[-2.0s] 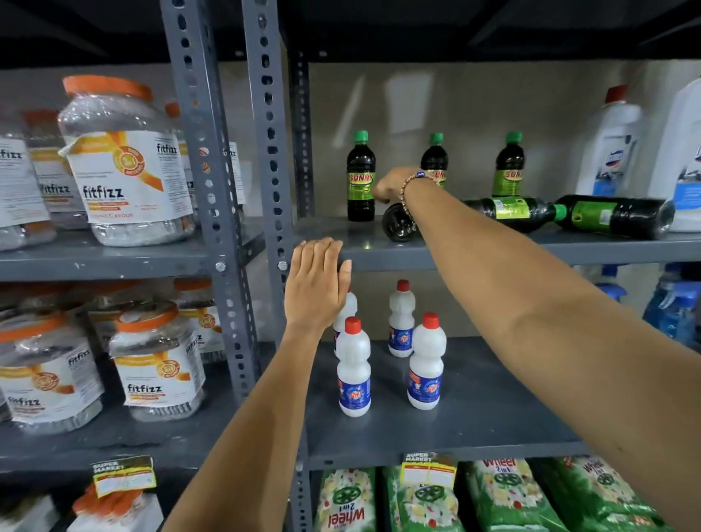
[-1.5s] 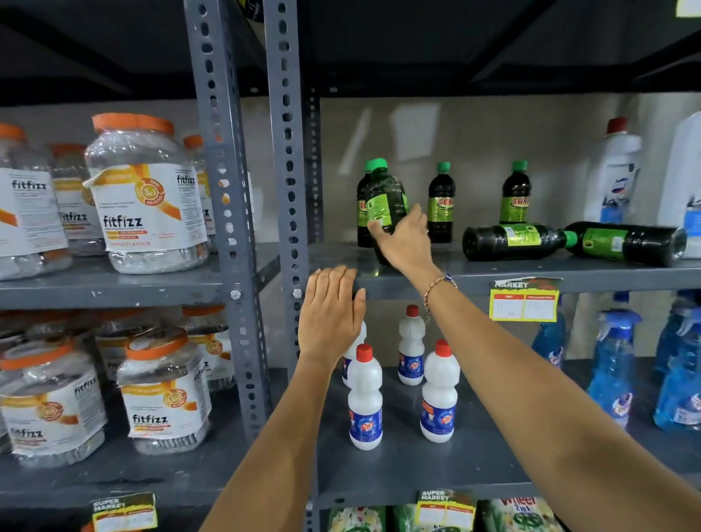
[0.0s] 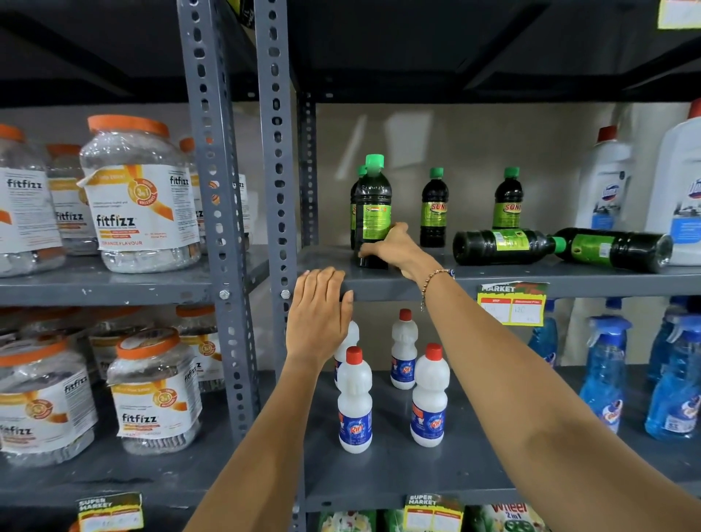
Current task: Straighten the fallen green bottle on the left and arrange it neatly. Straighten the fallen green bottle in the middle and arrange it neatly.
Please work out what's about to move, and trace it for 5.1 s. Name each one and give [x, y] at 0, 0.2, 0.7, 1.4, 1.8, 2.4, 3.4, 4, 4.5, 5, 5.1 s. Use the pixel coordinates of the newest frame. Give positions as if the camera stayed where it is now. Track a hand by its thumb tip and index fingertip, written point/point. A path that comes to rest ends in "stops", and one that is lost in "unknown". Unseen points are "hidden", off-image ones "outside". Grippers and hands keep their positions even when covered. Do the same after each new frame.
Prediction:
dark Sunny bottle with green cap: [506, 247] [506, 247] [506, 247] [506, 247] [506, 247] [506, 247] [506, 247] [506, 247] [499, 243] [480, 211] [471, 212]
left hand: [347, 286]/[334, 276] [346, 286]/[333, 276] [346, 287]/[333, 276] [345, 291]/[335, 277] [358, 262]/[346, 264] [374, 257]/[357, 248] [406, 256]/[391, 235] [453, 290]/[435, 276] [451, 289]/[432, 267] [453, 287]/[427, 272] [454, 287]/[427, 273]
right hand: [360, 253]/[392, 232] [357, 253]/[394, 229] [355, 260]/[386, 240] [354, 264]/[385, 241] [375, 260]/[395, 234] [384, 256]/[389, 242] [468, 232]/[463, 243] [519, 203]/[521, 228] [487, 224]/[494, 233] [473, 224]/[474, 216] [472, 231]/[469, 217]

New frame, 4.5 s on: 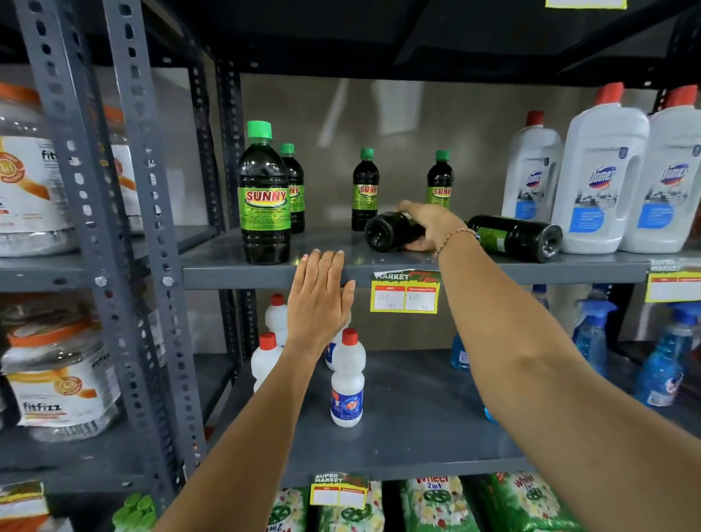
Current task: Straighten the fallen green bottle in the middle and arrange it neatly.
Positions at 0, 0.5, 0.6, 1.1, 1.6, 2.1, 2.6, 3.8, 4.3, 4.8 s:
dark Sunny bottle with green cap: [405, 229] [388, 196] [380, 196] stops
left hand: [345, 277]/[331, 254] [347, 275]/[327, 259] [347, 275]/[327, 260] [346, 277]/[327, 260] [345, 279]/[327, 261] [345, 280]/[327, 261] [346, 280]/[327, 261] [347, 280]/[329, 262] [352, 240]/[340, 244] [378, 247]/[365, 232]
right hand: [393, 210]/[402, 219] [380, 210]/[384, 201] [379, 217]/[380, 202] [369, 232]/[376, 214] [365, 229]/[384, 211] [359, 239]/[377, 218] [361, 248]/[375, 227] [357, 247]/[369, 229] [380, 241]/[392, 218] [382, 237]/[382, 220]

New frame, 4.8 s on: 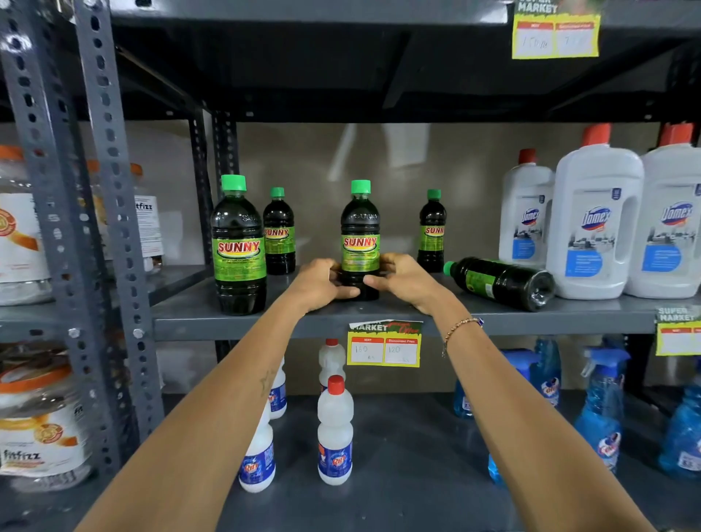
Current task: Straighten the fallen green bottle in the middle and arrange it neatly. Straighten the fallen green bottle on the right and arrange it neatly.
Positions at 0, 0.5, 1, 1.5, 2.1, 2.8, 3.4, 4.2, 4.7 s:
dark Sunny bottle with green cap: [501, 283] [501, 283] [501, 283] [495, 281] [473, 242] [464, 241] [461, 243] stops
left hand: [359, 293]/[348, 276] [361, 304]/[347, 280] [354, 286]/[339, 282] [455, 331]/[432, 311] [451, 326]/[424, 307] [450, 327]/[425, 307] [450, 327]/[426, 307] [451, 329]/[426, 307] [461, 275]/[429, 259]
right hand: [363, 282]/[366, 264] [368, 288]/[367, 267] [382, 288]/[385, 269] [474, 286]/[500, 274] [451, 261]/[480, 250] [444, 283]/[471, 259] [450, 287]/[469, 264] [443, 288]/[470, 269] [471, 285]/[474, 266]

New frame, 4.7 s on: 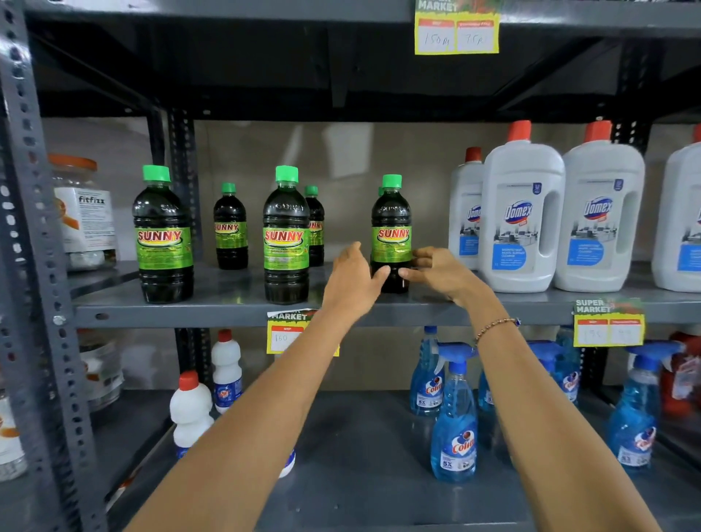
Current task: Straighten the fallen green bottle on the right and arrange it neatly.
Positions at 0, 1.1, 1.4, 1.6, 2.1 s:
left hand: [385, 266]/[360, 251] [394, 284]/[381, 266] [393, 284]/[381, 267] [364, 260]/[354, 243] [269, 282]/[261, 267]
right hand: [398, 276]/[408, 259] [409, 281]/[415, 262] [409, 282]/[413, 264] [422, 259]/[427, 248] [280, 281]/[289, 272]

